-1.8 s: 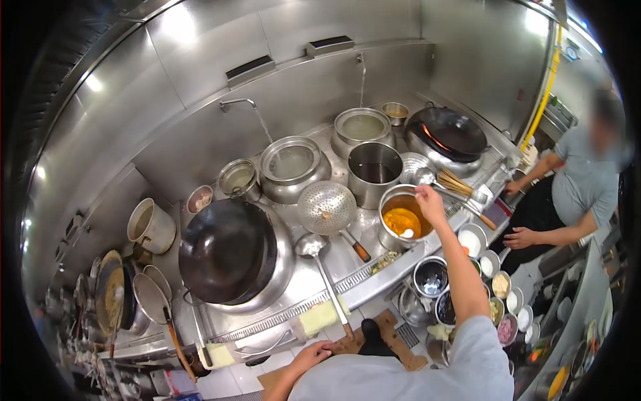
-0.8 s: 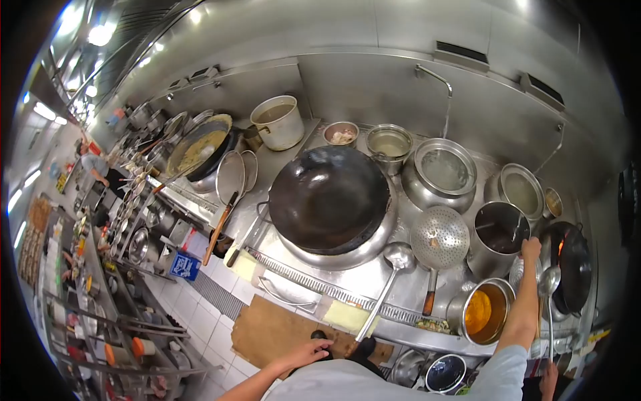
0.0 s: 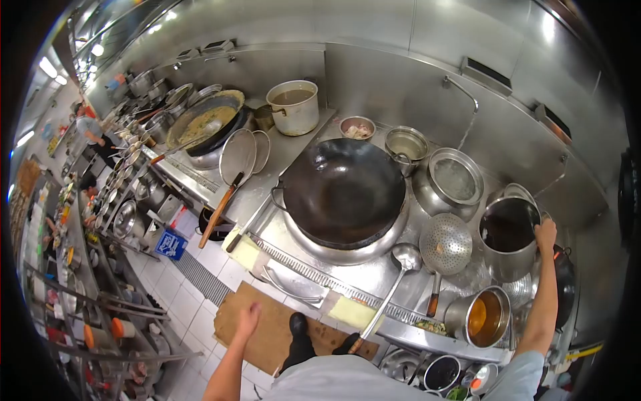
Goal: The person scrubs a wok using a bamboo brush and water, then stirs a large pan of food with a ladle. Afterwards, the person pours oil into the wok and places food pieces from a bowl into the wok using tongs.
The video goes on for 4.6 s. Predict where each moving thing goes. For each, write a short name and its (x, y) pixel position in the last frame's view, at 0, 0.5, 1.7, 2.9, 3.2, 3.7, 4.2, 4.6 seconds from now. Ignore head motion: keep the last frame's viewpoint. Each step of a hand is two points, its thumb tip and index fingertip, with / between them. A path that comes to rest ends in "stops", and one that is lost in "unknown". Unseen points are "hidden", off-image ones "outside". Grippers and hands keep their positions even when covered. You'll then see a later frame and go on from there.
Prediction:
tall steel oil pot: (509, 236) (456, 225) (418, 208) (417, 199) (449, 216) (517, 236) (505, 245) (499, 255)
left hand: (260, 304)/(260, 301) (272, 189)/(275, 192) (191, 235)/(192, 232) (198, 278)/(200, 273) (216, 276)/(217, 270) (262, 298)/(261, 291) (256, 336)/(257, 329) (251, 334)/(253, 331)
right hand: (540, 224)/(543, 223) (501, 208)/(504, 211) (451, 180)/(453, 180) (453, 172)/(458, 172) (490, 197)/(493, 201) (543, 229)/(544, 229) (528, 247)/(529, 249) (513, 270)/(510, 275)

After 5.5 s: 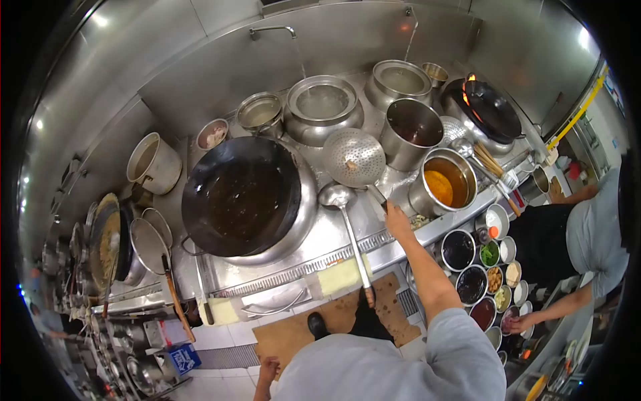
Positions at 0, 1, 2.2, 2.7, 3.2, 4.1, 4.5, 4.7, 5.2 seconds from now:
perforated skimmer with wooden handle: (355, 160) (381, 191) stops
small steel bowl of floured food: hidden hidden hidden hidden outside outside (389, 399) (340, 385) (233, 390)
grey-brown cloth: hidden hidden hidden (288, 321) (292, 298) stops
left hand: (276, 357)/(277, 355) (265, 372)/(265, 369) (271, 317)/(275, 317) (280, 351)/(282, 355) (313, 374)/(318, 369) (309, 381)/(313, 374) (344, 387)/(349, 379) (326, 371)/(326, 366) (227, 398)/(227, 396)
right hand: (385, 213)/(391, 197) (370, 222)/(376, 206) (324, 350)/(331, 336) (302, 348)/(304, 342) outside outside outside/(403, 400) (358, 387)/(361, 374) (362, 282)/(361, 282)

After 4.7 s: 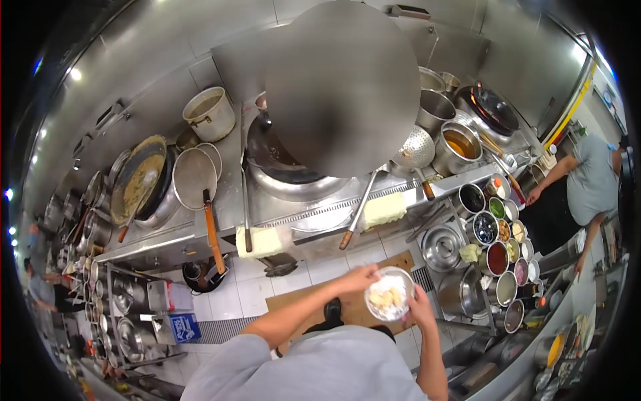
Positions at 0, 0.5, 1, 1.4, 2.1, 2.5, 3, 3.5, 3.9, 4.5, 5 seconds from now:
small steel bowl of floured food: (390, 294) (273, 304) (274, 357) (310, 307) (435, 288) (456, 284) (468, 283) (414, 303) (277, 331) (205, 341) (182, 249)
long metal tongs: hidden hidden hidden hidden hidden (515, 327) (517, 327) (469, 357) (476, 306) (524, 135) (235, 163)
left hand: (378, 275)/(375, 274) (262, 317)/(262, 318) (273, 373)/(269, 369) (294, 317)/(295, 311) (417, 298)/(416, 292) (447, 294)/(437, 292) (462, 290)/(452, 284) (395, 315)/(393, 310) (269, 346)/(267, 339) (205, 358)/(202, 351) (175, 265)/(179, 262)
right hand: (407, 296)/(408, 284) (398, 215)/(396, 216) (343, 254)/(344, 252) (403, 319)/(403, 317) (493, 347)/(496, 353) (515, 329)/(516, 334) (520, 326)/(519, 333) (481, 348)/(484, 350) (467, 300)/(471, 297) (504, 133)/(506, 103) (279, 163)/(254, 133)

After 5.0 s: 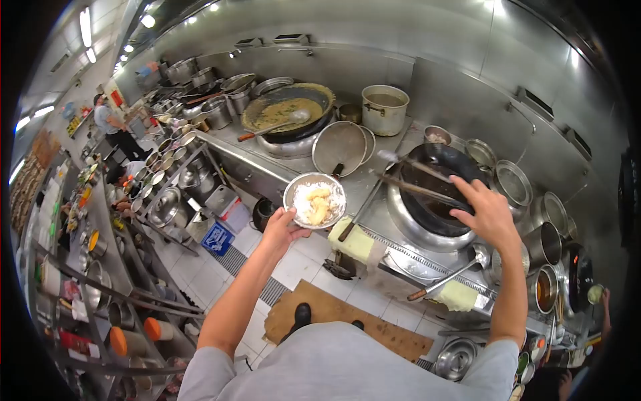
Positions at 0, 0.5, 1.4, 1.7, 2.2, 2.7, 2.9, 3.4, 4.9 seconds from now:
small steel bowl of floured food: (314, 200) (334, 185) (323, 207) (341, 189) (347, 193) (342, 215) (339, 214) (329, 175) (337, 180)
long metal tongs: (423, 181) (374, 176) (432, 156) (389, 185) (388, 183) (457, 187) (453, 182) (378, 174) (389, 185)
floured food piece: (319, 193) (325, 167) (407, 151) (407, 151) (407, 151) hidden hidden hidden hidden
floured food piece: (319, 213) (336, 202) (326, 220) (345, 204) (345, 179) (431, 175) (424, 169) stops
left hand: (294, 206)/(297, 205) (314, 186)/(311, 191) (303, 208)/(309, 207) (322, 192)/(322, 195) (332, 199)/(328, 203) (325, 218)/(325, 219) (319, 219)/(323, 216) (317, 185)/(312, 192) (323, 191)/(319, 197)
right hand: (457, 212)/(458, 176) (410, 188)/(395, 162) (448, 180)/(457, 158) (417, 200)/(411, 170) (416, 200)/(412, 177) (471, 204)/(474, 189) (462, 195)/(470, 184) (406, 186)/(399, 158) (419, 201)/(415, 173)

